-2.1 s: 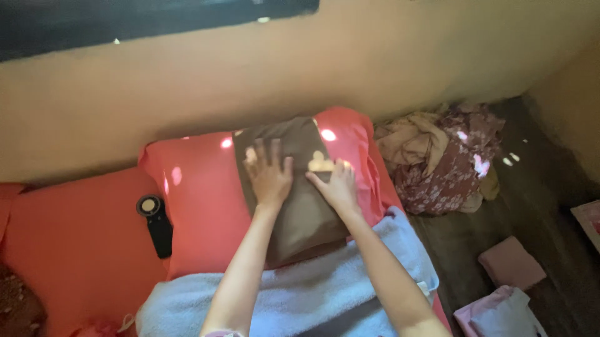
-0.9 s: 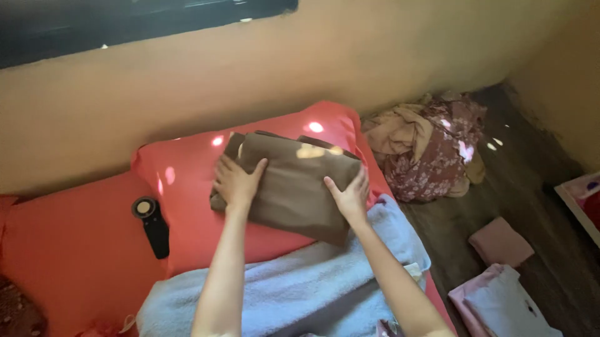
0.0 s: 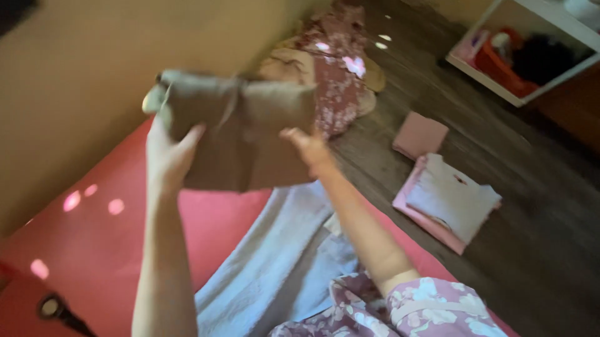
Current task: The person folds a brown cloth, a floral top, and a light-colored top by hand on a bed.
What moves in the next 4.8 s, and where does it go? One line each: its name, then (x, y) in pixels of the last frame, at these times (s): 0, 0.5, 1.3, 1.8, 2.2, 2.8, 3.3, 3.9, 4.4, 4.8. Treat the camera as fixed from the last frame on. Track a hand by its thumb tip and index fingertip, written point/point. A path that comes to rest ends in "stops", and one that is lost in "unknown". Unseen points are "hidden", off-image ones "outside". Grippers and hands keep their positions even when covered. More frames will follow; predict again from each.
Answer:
folded brown cloth: (240, 134) (379, 133) (459, 205) (434, 192) (427, 187) (443, 197) stops
maroon floral top: (336, 75) (336, 75) (336, 75) (336, 75) (336, 75) (336, 75) (325, 67) (334, 91) (222, 118) (84, 171)
left hand: (200, 127)/(184, 102) (354, 118)/(341, 106) (431, 186)/(423, 171) (387, 210)/(399, 191) (381, 204)/(390, 186) (308, 135)/(299, 124) (317, 133)/(303, 117) (335, 123)/(309, 102) (85, 94)/(121, 59) outside
right hand: (287, 132)/(285, 132) (395, 146)/(394, 146) (476, 226)/(476, 224) (417, 199)/(433, 193) (414, 194)/(431, 186) (317, 142)/(323, 128) (311, 110)/(313, 108) (314, 164)/(302, 162) (292, 142)/(300, 111) (148, 141)/(115, 101)

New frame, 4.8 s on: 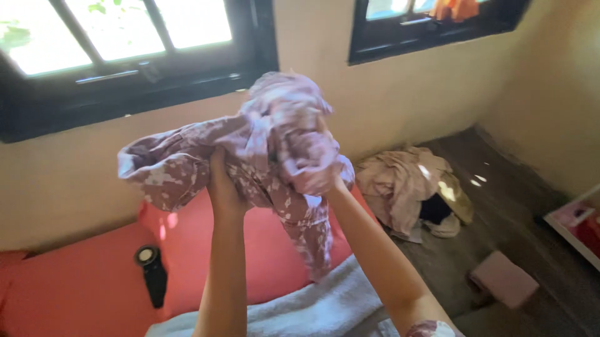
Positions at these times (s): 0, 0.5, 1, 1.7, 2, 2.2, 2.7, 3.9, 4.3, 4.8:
maroon floral top: (262, 154) (265, 178) (262, 180) (264, 183) (264, 184) (263, 183) (262, 182) (274, 188) (261, 181) (271, 176)
left hand: (218, 150)/(230, 140) (247, 187)/(243, 187) (239, 183)/(237, 191) (240, 191)/(241, 190) (240, 190)/(240, 189) (239, 188)/(244, 191) (237, 188)/(242, 189) (227, 196)/(241, 197) (202, 170)/(222, 163) (224, 167)/(233, 171)
right hand: (294, 156)/(294, 128) (256, 198)/(257, 179) (267, 183)/(274, 186) (270, 183)/(275, 185) (270, 183)/(275, 185) (270, 183)/(276, 185) (269, 182)/(274, 185) (297, 170)/(304, 161) (269, 188)/(267, 181) (267, 166)/(264, 173)

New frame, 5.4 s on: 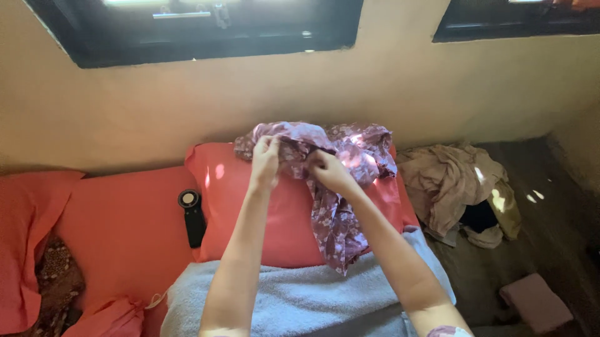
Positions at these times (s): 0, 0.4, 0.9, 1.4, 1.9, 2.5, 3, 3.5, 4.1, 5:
maroon floral top: (328, 164) (328, 163) (321, 169) (324, 178) (317, 169) (315, 183) (304, 162) (316, 194) (313, 169) (313, 170)
left hand: (276, 136)/(281, 139) (259, 132)/(264, 134) (204, 138)/(210, 139) (312, 175)/(311, 169) (207, 159)/(198, 150) (284, 176)/(280, 165) (163, 152)/(171, 148) (308, 210)/(298, 192) (295, 144)/(277, 122) (247, 132)/(251, 130)
right hand: (307, 165)/(308, 164) (314, 168)/(312, 161) (387, 127)/(387, 121) (342, 175)/(344, 170) (415, 148)/(418, 144) (334, 167)/(332, 160) (425, 132)/(420, 128) (332, 207)/(331, 190) (352, 146)/(356, 135) (372, 133)/(369, 130)

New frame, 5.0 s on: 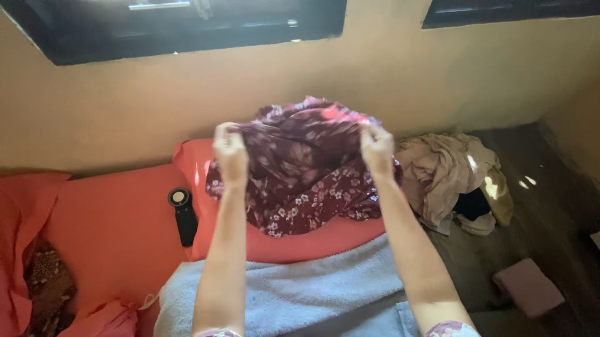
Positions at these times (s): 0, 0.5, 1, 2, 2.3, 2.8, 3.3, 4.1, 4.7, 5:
maroon floral top: (305, 167) (304, 174) (306, 176) (302, 163) (298, 175) (308, 187) (306, 168) (316, 187) (309, 186) (311, 184)
left hand: (233, 130)/(237, 127) (218, 148)/(212, 135) (293, 184)/(282, 163) (183, 119)/(192, 121) (195, 124)/(193, 122) (309, 177)/(303, 174) (195, 130)/(204, 155) (297, 158)/(299, 151) (242, 122)/(248, 114) (245, 138)/(241, 125)
right hand: (364, 127)/(362, 124) (387, 137)/(388, 128) (329, 180)/(328, 167) (400, 126)/(393, 117) (378, 135)/(370, 138) (324, 172)/(321, 157) (387, 114)/(385, 112) (332, 177)/(336, 157) (341, 161)/(336, 156) (367, 142)/(361, 135)

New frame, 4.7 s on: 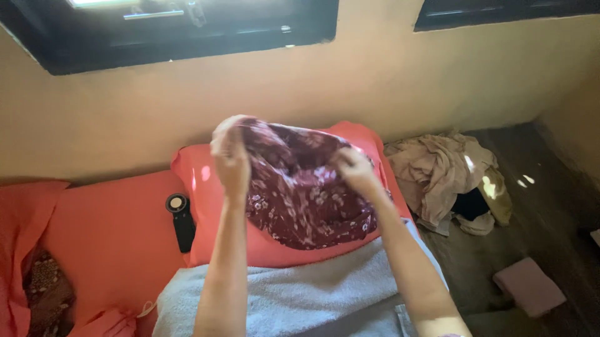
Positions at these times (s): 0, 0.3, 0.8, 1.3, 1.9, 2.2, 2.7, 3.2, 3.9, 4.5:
left hand: (236, 126)/(242, 118) (240, 142)/(236, 129) (301, 180)/(297, 160) (302, 140)/(302, 140) (288, 127)/(302, 122) (264, 126)/(277, 121) (265, 122)/(274, 116) (284, 134)/(293, 136) (316, 161)/(324, 174) (305, 164)/(299, 155)
right hand: (336, 163)/(331, 158) (361, 142)/(355, 136) (313, 184)/(317, 184) (312, 176)/(311, 168) (324, 147)/(315, 141) (314, 158)/(301, 161) (332, 166)/(332, 123) (351, 147)/(356, 144) (356, 156)/(351, 153) (344, 185)/(355, 174)

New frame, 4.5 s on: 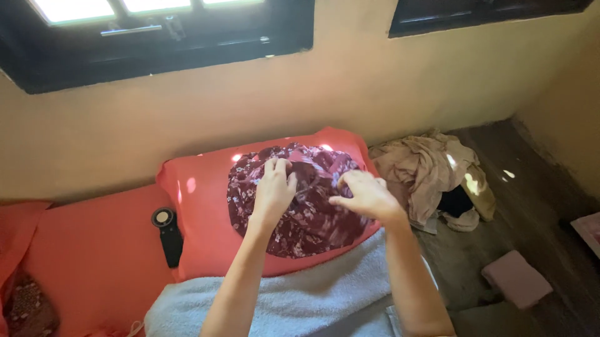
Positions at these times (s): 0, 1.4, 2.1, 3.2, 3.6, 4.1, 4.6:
left hand: (294, 175)/(288, 166) (304, 165)/(301, 154) (284, 164)/(277, 153) (288, 170)/(283, 162) (288, 174)/(284, 153) (314, 170)/(308, 175) (232, 127)/(239, 123)
right hand: (333, 193)/(342, 183) (305, 167)/(302, 155) (321, 178)/(315, 170) (338, 175)/(322, 168) (339, 176)/(320, 170) (338, 177)/(319, 172) (312, 163)/(313, 159)

